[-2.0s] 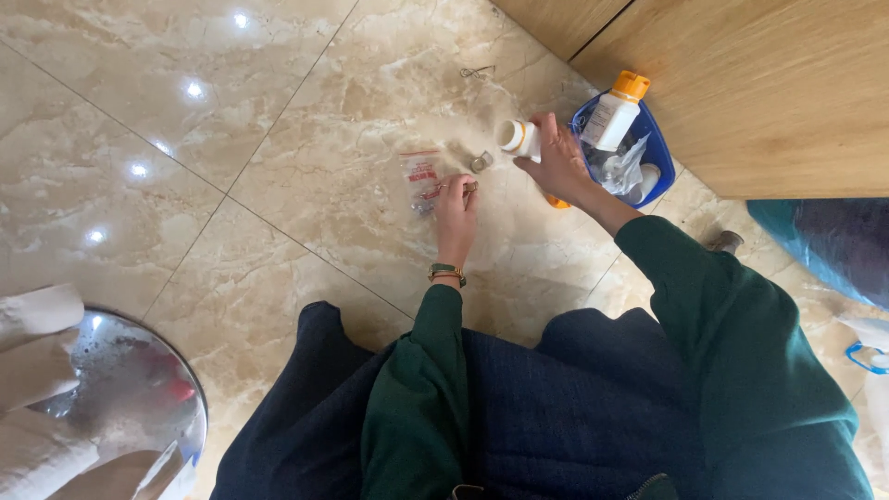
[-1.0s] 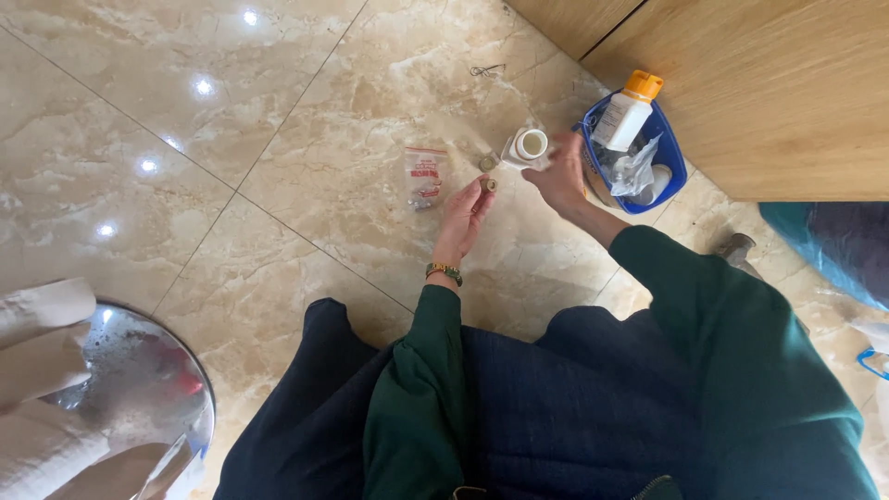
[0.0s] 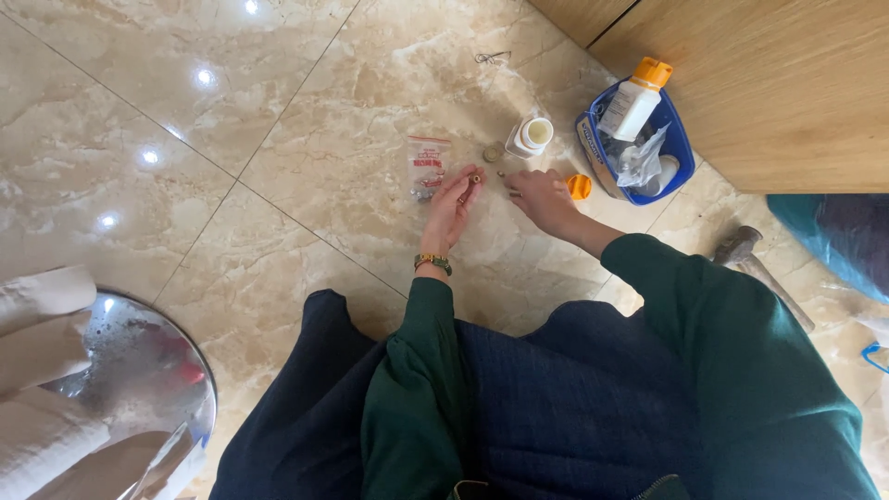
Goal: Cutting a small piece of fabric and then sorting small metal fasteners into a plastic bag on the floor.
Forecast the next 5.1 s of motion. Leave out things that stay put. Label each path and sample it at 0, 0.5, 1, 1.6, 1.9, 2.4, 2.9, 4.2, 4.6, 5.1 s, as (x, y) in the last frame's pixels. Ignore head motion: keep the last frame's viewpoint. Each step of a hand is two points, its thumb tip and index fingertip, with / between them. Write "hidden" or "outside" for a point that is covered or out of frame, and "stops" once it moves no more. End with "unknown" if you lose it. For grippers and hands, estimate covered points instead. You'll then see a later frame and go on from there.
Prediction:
small clear zip bag with red print: (428, 167) (428, 167) (428, 167) (428, 167) (428, 167) (428, 167) (428, 167) (455, 177) (445, 171) (450, 169)
bunch of small silver fasteners: (422, 193) (422, 193) (422, 193) (422, 193) (422, 193) (422, 193) (422, 193) (430, 196) (419, 163) hidden
small brass ring mold: (475, 178) (478, 192) (508, 167) (503, 182) (497, 173) (489, 183) (479, 183) hidden hidden hidden
small brass die piece: (501, 175) hidden hidden hidden (479, 176) (475, 190) (468, 187) hidden hidden hidden
left hand: (467, 175)/(472, 165) (473, 166)/(473, 168) (481, 178)/(477, 178) (479, 191)/(483, 185) (484, 189)/(482, 166) (489, 196)/(490, 176) (486, 191)/(485, 177) (440, 210)/(437, 197) (425, 168)/(413, 173) (455, 179)/(452, 180)
right hand: (512, 198)/(508, 184) (481, 195)/(474, 188) (496, 172)/(503, 160) (492, 188)/(501, 174) (511, 189)/(527, 171) (504, 186)/(501, 183) (489, 178)/(488, 179) (482, 164)/(477, 178) (471, 177)/(478, 180) (456, 190)/(461, 189)

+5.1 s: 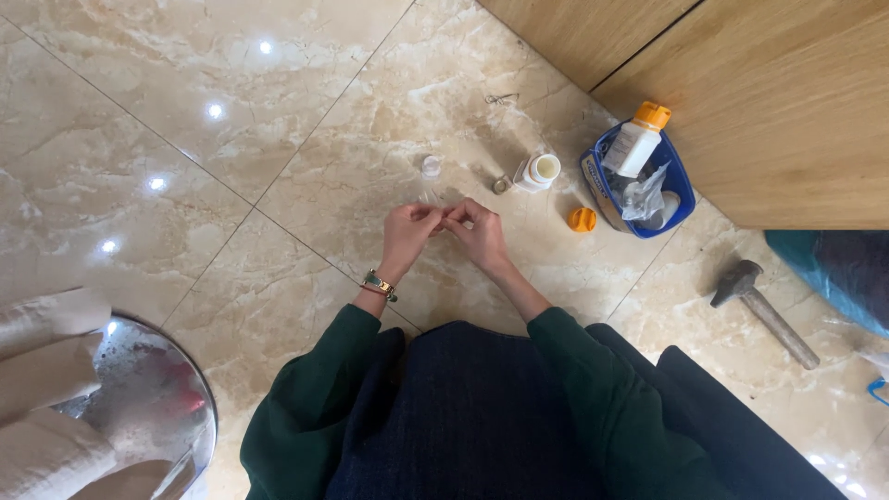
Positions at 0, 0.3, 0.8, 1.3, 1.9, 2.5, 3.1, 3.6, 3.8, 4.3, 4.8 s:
small clear zip bag with red print: (435, 204) (431, 202) (443, 213) (441, 181) (474, 205) (457, 212) (434, 199) (426, 188) (395, 175) (355, 183) (355, 169)
bunch of small silver fasteners: hidden hidden hidden hidden hidden (439, 197) (420, 189) (438, 212) stops
left hand: (442, 214)/(441, 215) (438, 213)/(443, 212) (444, 222)/(442, 223) (443, 217)/(438, 218) (444, 240)/(452, 173) (424, 212)/(428, 210) (398, 204)/(400, 173) (401, 202)/(413, 170) (367, 195)/(366, 162) (338, 208)/(316, 192) (430, 212)/(429, 194)
right hand: (444, 225)/(448, 224) (444, 216)/(447, 202) (447, 221)/(443, 215) (471, 202)/(478, 201) (477, 210)/(482, 209) (461, 222)/(466, 215) (456, 217)/(456, 197) (456, 217)/(454, 196) (473, 214)/(471, 197) (467, 224)/(470, 202) (475, 211)/(473, 205)

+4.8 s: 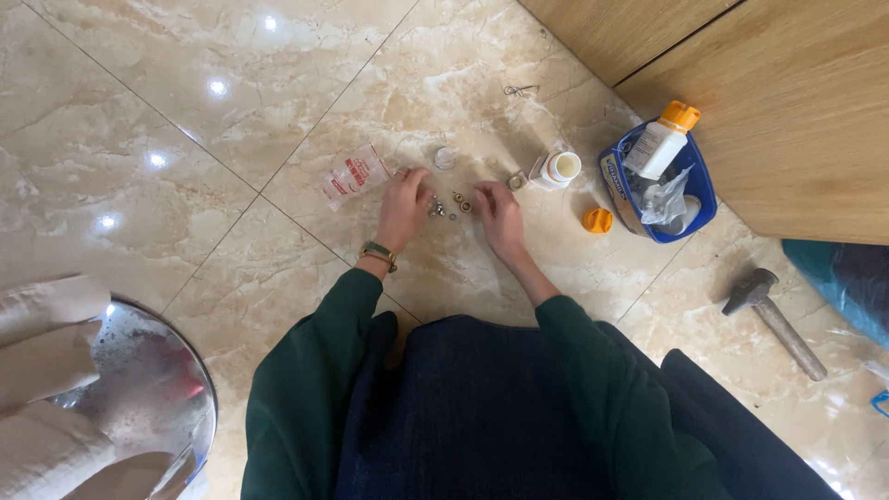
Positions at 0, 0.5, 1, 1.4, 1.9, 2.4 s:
small round white fabric piece: hidden (459, 164) (460, 179) (461, 193) (466, 190) (468, 189)
left hand: (431, 193)/(430, 174) (442, 203)/(440, 185) (444, 191)/(447, 185) (453, 192)/(448, 193) (417, 187)/(418, 183) (470, 194)/(464, 183)
right hand: (478, 191)/(476, 185) (467, 162)/(466, 157) (474, 191)/(469, 187) (465, 192)/(463, 190) (491, 184)/(483, 177) (475, 187)/(474, 192)

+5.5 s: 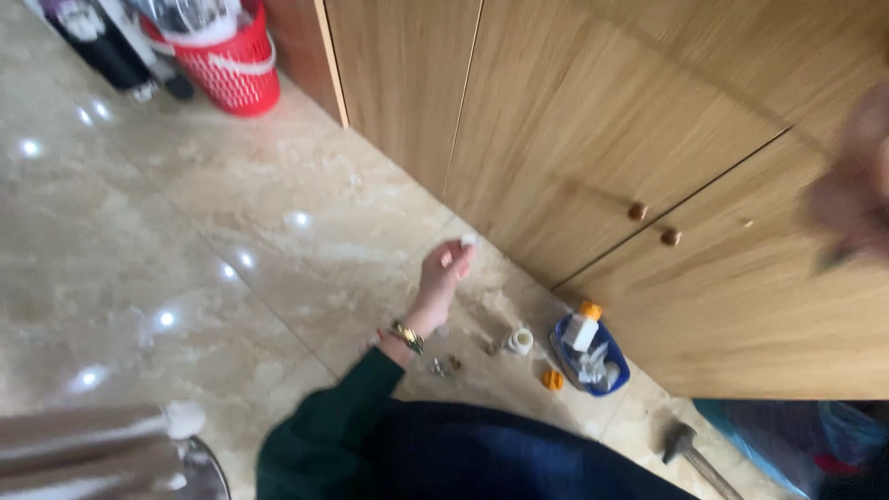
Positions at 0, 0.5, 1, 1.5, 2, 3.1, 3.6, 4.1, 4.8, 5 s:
large black scissors: hidden (521, 221) (483, 270) (477, 267) (477, 268) (484, 273) (485, 276) (483, 277) (489, 297) (486, 296)
small round white fabric piece: (468, 240) (441, 222) (438, 236) (435, 237) (437, 239) (438, 244) (434, 246) (432, 246) (446, 304) (437, 302)
left hand: (469, 239)/(467, 243) (442, 226)/(438, 224) (438, 240)/(433, 238) (439, 241)/(433, 239) (437, 240)/(434, 238) (434, 238)/(434, 242) (429, 240)/(429, 246) (424, 240)/(425, 247) (442, 304)/(439, 306) (433, 306)/(429, 304)
right hand: (839, 205)/(823, 212) (504, 265)/(500, 253) (479, 313)/(454, 294) (473, 314)/(455, 282) (476, 318)/(454, 291) (481, 325)/(459, 295) (480, 329)/(459, 298) (479, 331)/(457, 302) (465, 331)/(483, 302) (460, 334)/(481, 300)

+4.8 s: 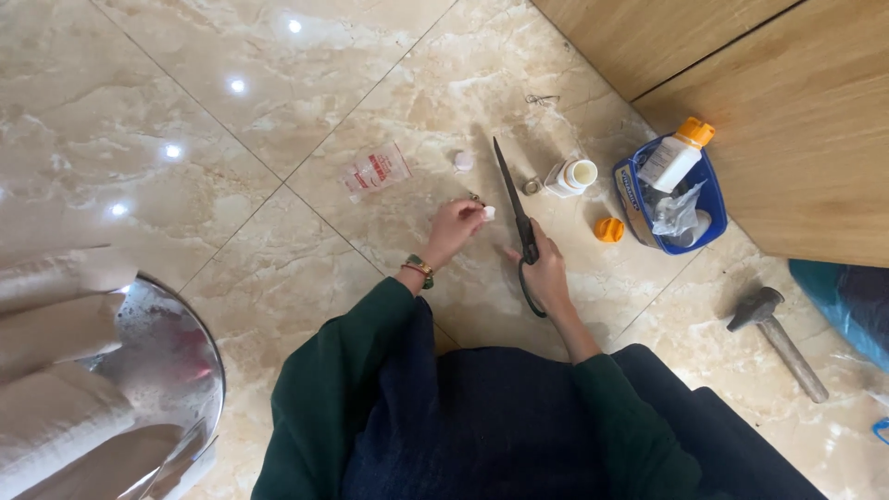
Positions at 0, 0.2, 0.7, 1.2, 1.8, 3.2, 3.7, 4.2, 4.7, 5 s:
large black scissors: (524, 228) (521, 223) (517, 217) (516, 222) (512, 189) stops
hammer with wooden handle: (776, 336) (776, 336) (776, 336) (776, 336) (776, 336) (776, 336) (776, 336) (759, 356) (517, 321) (476, 308)
left hand: (485, 210)/(482, 212) (474, 211)/(472, 208) (470, 213)/(466, 209) (450, 210)/(446, 203) (440, 219)/(439, 216) (459, 232)/(474, 212) (446, 229)/(458, 208) (448, 231)/(459, 217) (454, 230)/(465, 212) (457, 236)/(470, 218)
right hand: (502, 248)/(533, 219) (497, 250)/(531, 216) (505, 256)/(532, 220) (516, 263)/(534, 211) (465, 228)/(467, 218) (481, 213)/(482, 202) (712, 319)/(716, 307) (751, 389)/(764, 380) (543, 343)/(535, 320) (493, 297)/(496, 279)

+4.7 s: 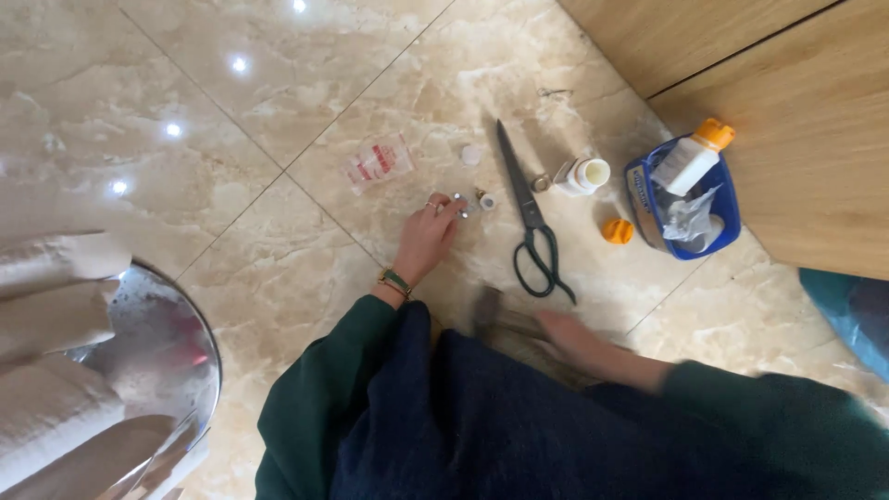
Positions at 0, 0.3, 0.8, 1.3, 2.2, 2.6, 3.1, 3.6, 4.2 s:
hammer with wooden handle: (517, 326) (478, 311) stops
left hand: (454, 224)/(466, 206) (456, 230)/(471, 212) (461, 230)/(477, 216) (460, 230)/(478, 216) (460, 236)/(475, 223) (458, 237)/(477, 224) (446, 234)/(457, 220) stops
right hand: (539, 341)/(532, 317) (491, 293)/(495, 274) (490, 222)/(494, 214) (487, 221)/(488, 214) (488, 226)/(487, 219) (489, 224)/(490, 215) (494, 210)/(492, 204) (471, 197)/(472, 189) (466, 200)/(468, 192)

